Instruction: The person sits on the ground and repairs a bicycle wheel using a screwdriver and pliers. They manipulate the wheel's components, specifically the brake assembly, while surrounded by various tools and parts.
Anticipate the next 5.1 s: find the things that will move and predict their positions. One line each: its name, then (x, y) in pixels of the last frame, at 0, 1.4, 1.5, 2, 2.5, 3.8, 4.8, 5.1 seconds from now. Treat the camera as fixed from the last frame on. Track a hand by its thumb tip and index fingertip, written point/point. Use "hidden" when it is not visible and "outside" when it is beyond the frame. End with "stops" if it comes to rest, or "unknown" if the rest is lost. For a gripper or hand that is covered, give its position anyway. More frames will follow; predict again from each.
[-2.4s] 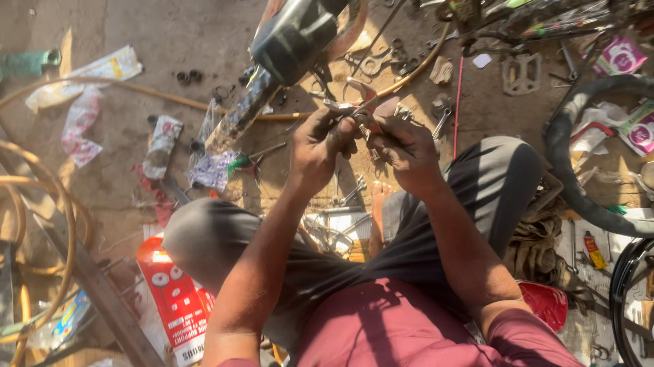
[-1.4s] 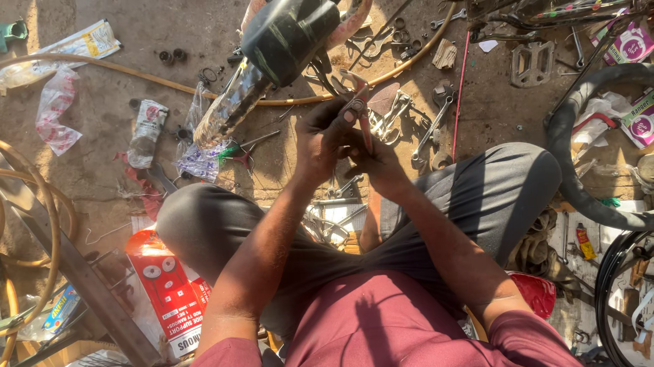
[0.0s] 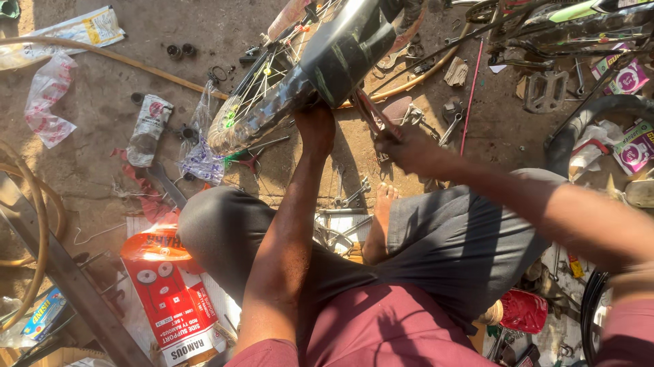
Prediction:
red-handled pliers: (374, 112) (364, 114) (349, 115) (388, 100) (393, 104) (342, 136) (353, 124) (387, 107)
bicycle with black mudguard and beaded wheel: (332, 59) (337, 63) (335, 59) (329, 63) (341, 66) (338, 74) (341, 62) (339, 69)
left hand: (325, 95)/(328, 89) (324, 95)/(325, 92) (321, 91)/(328, 90) (328, 91)/(328, 84) (332, 93)/(329, 88) (329, 102)/(327, 103) (330, 102)/(331, 97) (329, 105)/(331, 96)
right hand: (380, 148)/(386, 146) (364, 139)/(363, 134) (346, 135)/(343, 127) (412, 129)/(404, 112) (414, 133)/(418, 131) (334, 145)/(332, 128) (348, 154)/(350, 124) (404, 141)/(405, 132)

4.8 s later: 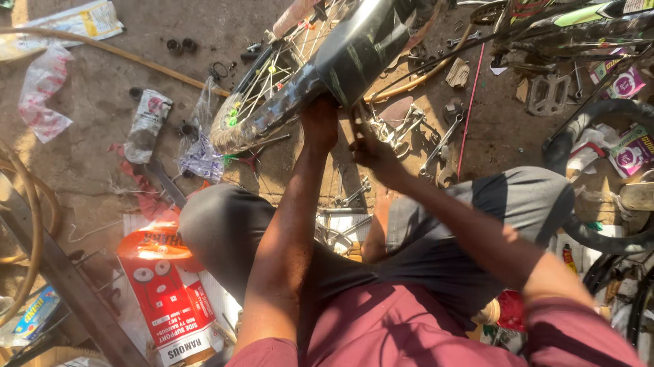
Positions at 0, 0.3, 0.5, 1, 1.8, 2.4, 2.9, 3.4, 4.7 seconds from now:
red-handled pliers: (358, 122) (395, 105) (394, 114) (397, 109) (398, 120) (399, 113) (399, 107) (363, 118) (390, 117)
bicycle with black mudguard and beaded wheel: (347, 58) (346, 66) (353, 64) (348, 69) (368, 60) (354, 58) (355, 58) (369, 58) (360, 59)
left hand: (334, 98)/(335, 94) (333, 102)/(336, 93) (340, 92)/(343, 89) (335, 92)/(336, 88) (346, 97)/(347, 86) (333, 84)/(341, 98) (362, 93)/(348, 73) (341, 93)/(346, 87) (344, 105)/(350, 95)
right hand: (352, 152)/(354, 122) (412, 141)/(412, 132) (404, 144)/(404, 136) (410, 136)/(419, 140) (408, 156)/(410, 144) (326, 151)/(330, 145) (409, 138)/(402, 104) (357, 135)/(352, 129) (400, 151)/(397, 133)

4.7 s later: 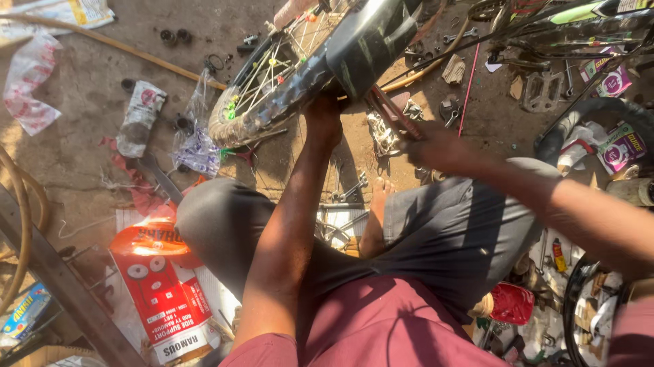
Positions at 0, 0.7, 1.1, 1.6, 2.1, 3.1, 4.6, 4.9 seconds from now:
red-handled pliers: (391, 112) (369, 116) (381, 118) (383, 116) (342, 118) (349, 116) (351, 117) (371, 115)
left hand: (345, 99)/(351, 89) (339, 92)/(346, 88) (329, 91)/(326, 78) (337, 92)/(345, 88) (335, 97)/(337, 93) (340, 96)/(340, 93) (333, 98)/(332, 85) (332, 96)/(335, 88)
right hand: (401, 146)/(397, 129) (364, 147)/(364, 137) (387, 152)/(385, 140) (385, 153)/(382, 137) (326, 133)/(333, 114) (339, 144)/(343, 131) (346, 125)/(348, 119) (369, 143)/(367, 120)

